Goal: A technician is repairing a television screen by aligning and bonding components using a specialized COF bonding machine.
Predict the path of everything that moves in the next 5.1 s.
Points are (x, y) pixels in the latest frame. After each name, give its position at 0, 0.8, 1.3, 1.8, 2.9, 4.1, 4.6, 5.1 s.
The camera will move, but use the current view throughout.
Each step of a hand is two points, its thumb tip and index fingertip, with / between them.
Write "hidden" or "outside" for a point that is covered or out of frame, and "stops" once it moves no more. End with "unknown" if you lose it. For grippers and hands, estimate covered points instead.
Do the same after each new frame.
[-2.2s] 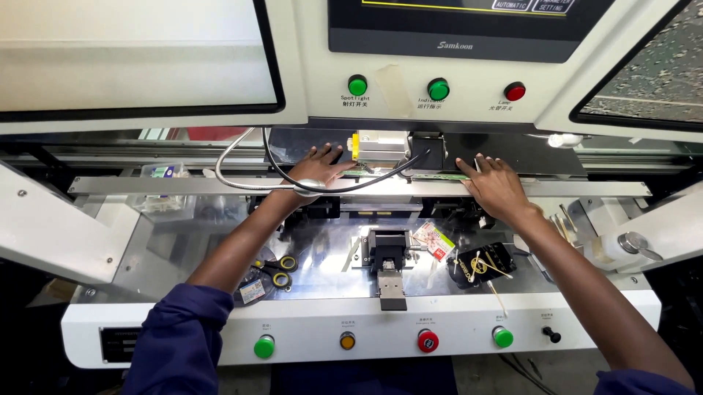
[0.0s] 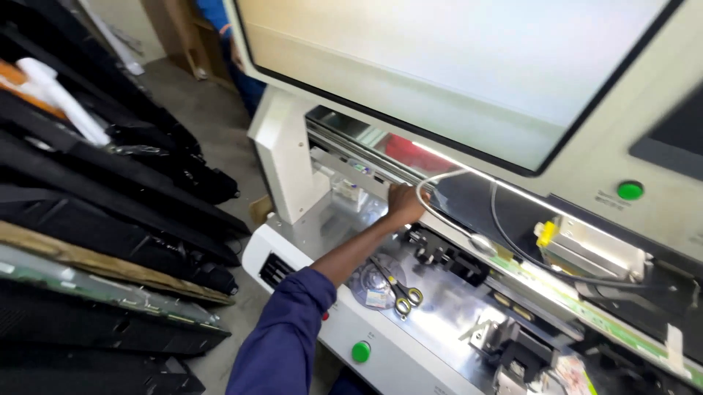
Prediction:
black TV panel with green circuit strip: (582, 274) (578, 260) (548, 269) (541, 261) (529, 263) (521, 255) (510, 247) (489, 234)
left hand: (426, 194)/(421, 206) (406, 183)/(403, 192) (394, 182)/(396, 193) (388, 179)/(389, 190) (393, 221)/(381, 208) (417, 197)/(415, 197) (395, 193)/(394, 191) (380, 186)/(379, 185)

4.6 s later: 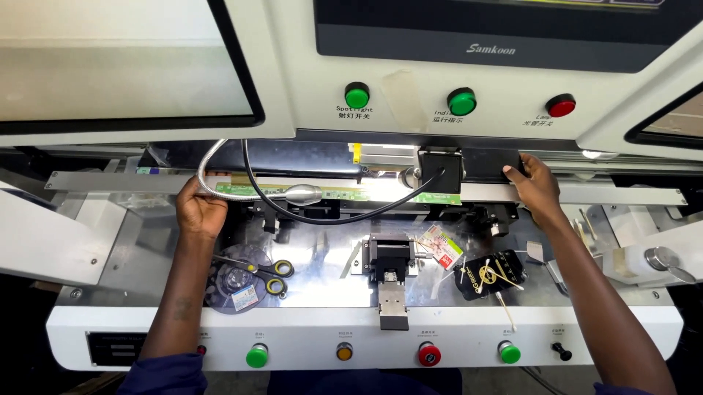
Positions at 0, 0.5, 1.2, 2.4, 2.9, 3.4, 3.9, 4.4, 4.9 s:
black TV panel with green circuit strip: (343, 168) (318, 167) (307, 169) (306, 171) (320, 173) (304, 164) stops
wooden cotton swab: (505, 279) (505, 279) (505, 279) (505, 279) (505, 279) (505, 279) (514, 274) (540, 259) (542, 262)
left hand: (202, 174)/(202, 171) (178, 176)/(178, 176) (162, 178)/(161, 177) (157, 175)/(158, 171) (158, 180)/(160, 175) unknown
right hand: (505, 168)/(516, 156) (481, 168)/(492, 155) (469, 169)/(480, 158) (470, 172)/(480, 166) (472, 170)/(480, 159) (538, 273)/(537, 273) (530, 282)/(529, 282) (557, 264)/(549, 262) (552, 268)/(543, 252)

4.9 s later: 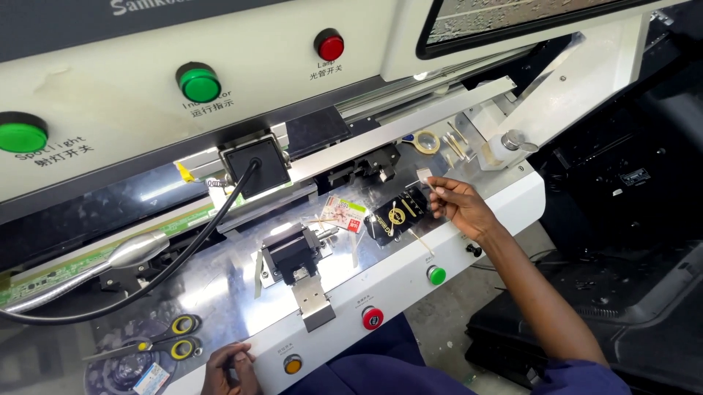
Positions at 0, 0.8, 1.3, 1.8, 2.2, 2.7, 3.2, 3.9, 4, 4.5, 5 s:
wooden cotton swab: (431, 188) (547, 136) (536, 136) (508, 147) (506, 144) (505, 148) (503, 147) (305, 174) (276, 182) (246, 184) (250, 179)
solvent dispenser bottle with metal flip lid: (504, 148) (503, 152) (492, 154) stops
left hand: (240, 351)/(241, 347) (242, 354)/(249, 349) (243, 354)/(250, 348) (244, 356)/(250, 348) (245, 356)/(251, 349) (245, 355)/(252, 349) (246, 355)/(251, 346) (239, 363)/(250, 359) (237, 364)/(249, 359) (236, 367)/(247, 363) (234, 368)/(245, 364)
right hand: (437, 192)/(426, 180) (535, 143)/(551, 161) (539, 139)/(540, 140) (517, 160)/(506, 146) (519, 161)/(506, 146) (518, 161)/(506, 148) (518, 162)/(504, 147) (326, 187)/(321, 187) (296, 192)/(300, 201) (268, 196)/(246, 187) (270, 193)/(244, 182)

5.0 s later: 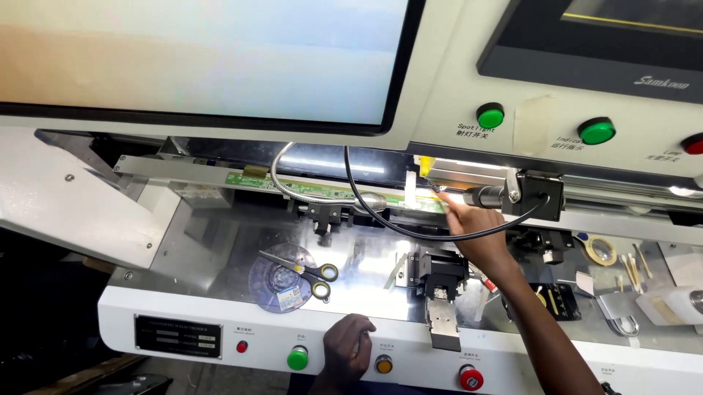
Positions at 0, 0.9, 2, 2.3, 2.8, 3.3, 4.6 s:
wooden cotton swab: (435, 192) hidden (465, 213) (480, 210) hidden hidden hidden
left hand: (360, 329)/(370, 332) (358, 317)/(361, 311) (395, 221)/(397, 210) (403, 213)/(397, 219) (401, 215)/(391, 219) (405, 211)/(392, 217) (407, 212)/(394, 216)
right hand: (454, 211)/(437, 192) (445, 205)/(437, 196) (477, 227)/(470, 215) (485, 221)/(485, 220) (453, 218)/(461, 213) (449, 209)/(453, 208) (522, 210)/(525, 229)

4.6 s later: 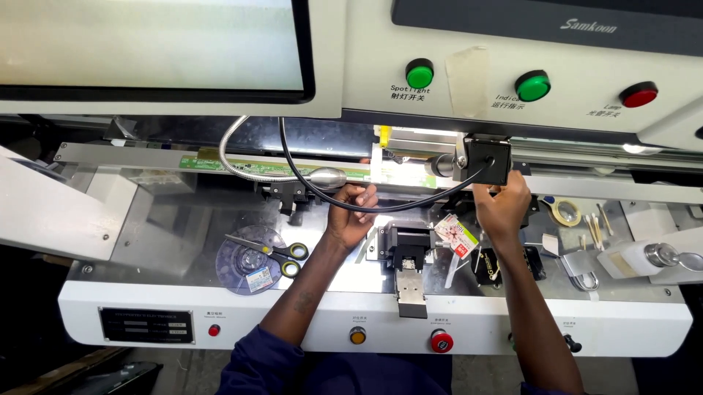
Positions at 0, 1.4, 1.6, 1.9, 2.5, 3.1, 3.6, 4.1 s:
left hand: (364, 187)/(351, 191) (355, 201)/(357, 191) (334, 228)/(348, 212) (212, 193)/(211, 193) (185, 157)/(188, 152) (185, 160)/(187, 156) (183, 162)/(184, 161) (182, 162)/(183, 162)
right hand: (484, 177)/(487, 196) (492, 156)/(503, 138) (483, 164)/(500, 141) (484, 169)/(506, 141) (484, 162)/(492, 148) (493, 156)/(493, 158) (495, 153)/(493, 154) (498, 158)/(498, 155)

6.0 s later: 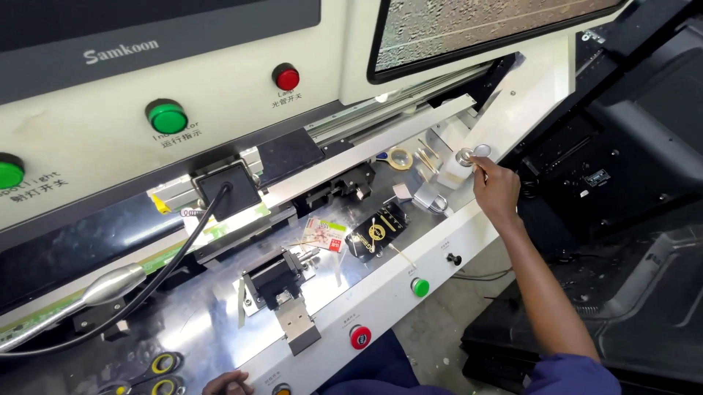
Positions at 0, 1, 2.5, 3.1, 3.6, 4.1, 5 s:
wooden cotton swab: hidden (238, 206) hidden (351, 178) (414, 193) (420, 202) (417, 203)
left hand: (245, 391)/(245, 380) (226, 389)/(237, 384) outside/(238, 391) (228, 387)/(242, 381) (146, 235)/(172, 134) (146, 105)/outside (109, 158)/(30, 16)
right hand: (478, 169)/(472, 158) (264, 213)/(240, 205) (281, 200)/(286, 207) (361, 186)/(351, 175) (425, 202)/(415, 188) (434, 209)/(423, 194) (429, 208)/(418, 195)

